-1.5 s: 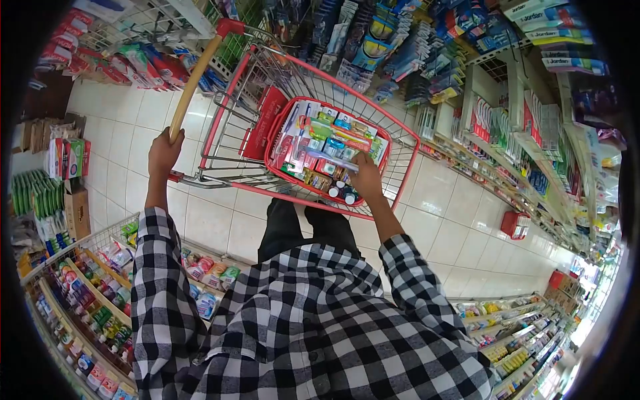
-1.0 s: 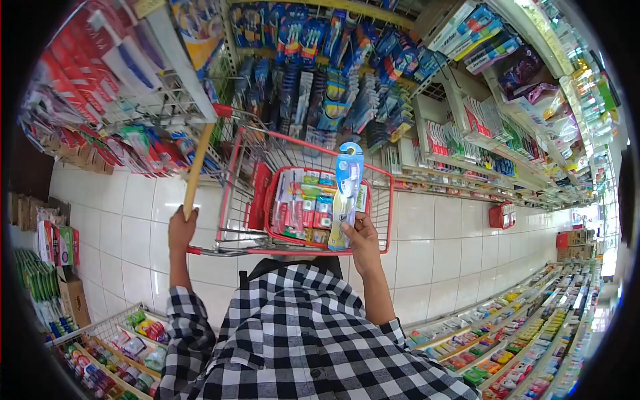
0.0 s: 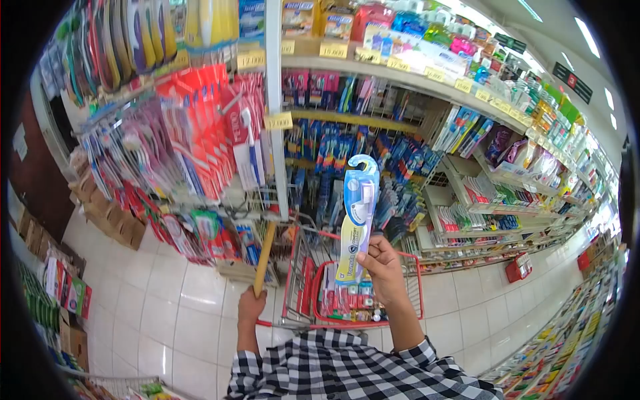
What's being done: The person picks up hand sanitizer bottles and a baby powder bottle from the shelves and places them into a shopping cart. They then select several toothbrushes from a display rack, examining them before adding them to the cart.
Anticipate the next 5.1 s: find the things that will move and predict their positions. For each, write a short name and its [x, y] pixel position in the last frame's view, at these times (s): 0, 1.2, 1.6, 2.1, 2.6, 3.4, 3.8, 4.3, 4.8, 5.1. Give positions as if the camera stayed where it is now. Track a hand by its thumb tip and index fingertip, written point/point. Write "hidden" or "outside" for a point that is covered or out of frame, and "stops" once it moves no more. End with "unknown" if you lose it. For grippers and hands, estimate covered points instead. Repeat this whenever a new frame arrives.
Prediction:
blue and yellow toothbrush pack: [357, 221] outside outside outside outside outside outside hidden hidden hidden
left hand: [265, 292]/[257, 291] [265, 292]/[258, 292] [266, 293]/[257, 293] [265, 293]/[257, 292] [266, 292]/[258, 292] [266, 293]/[259, 291] [266, 293]/[257, 290] [256, 297]/[251, 297] [241, 288]/[237, 293] [244, 286]/[237, 288]
right hand: [360, 255]/[363, 244] outside outside outside outside outside [278, 113]/[293, 87] [420, 324]/[423, 322] [403, 302]/[405, 301] [368, 280]/[367, 268]

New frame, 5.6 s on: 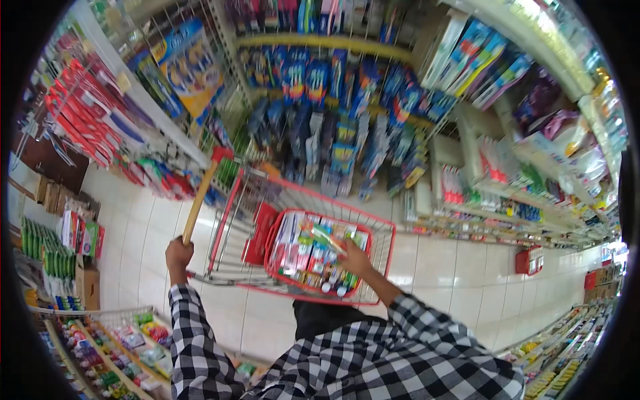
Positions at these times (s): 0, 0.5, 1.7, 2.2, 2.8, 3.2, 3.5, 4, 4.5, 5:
slim red and green toothbrush pack: [329, 241] [411, 260] [391, 164] [369, 29] [370, 26] [380, 29] [393, 29] [401, 23] [394, 32] [391, 30]
right hand: [338, 259]/[344, 243] [410, 266]/[406, 265] [392, 178]/[382, 171] [371, 34]/[371, 32] [375, 29]/[374, 27] [384, 31]/[383, 28] [398, 32]/[394, 31] [404, 35]/[402, 33] [397, 46]/[393, 40] [397, 40]/[389, 40]

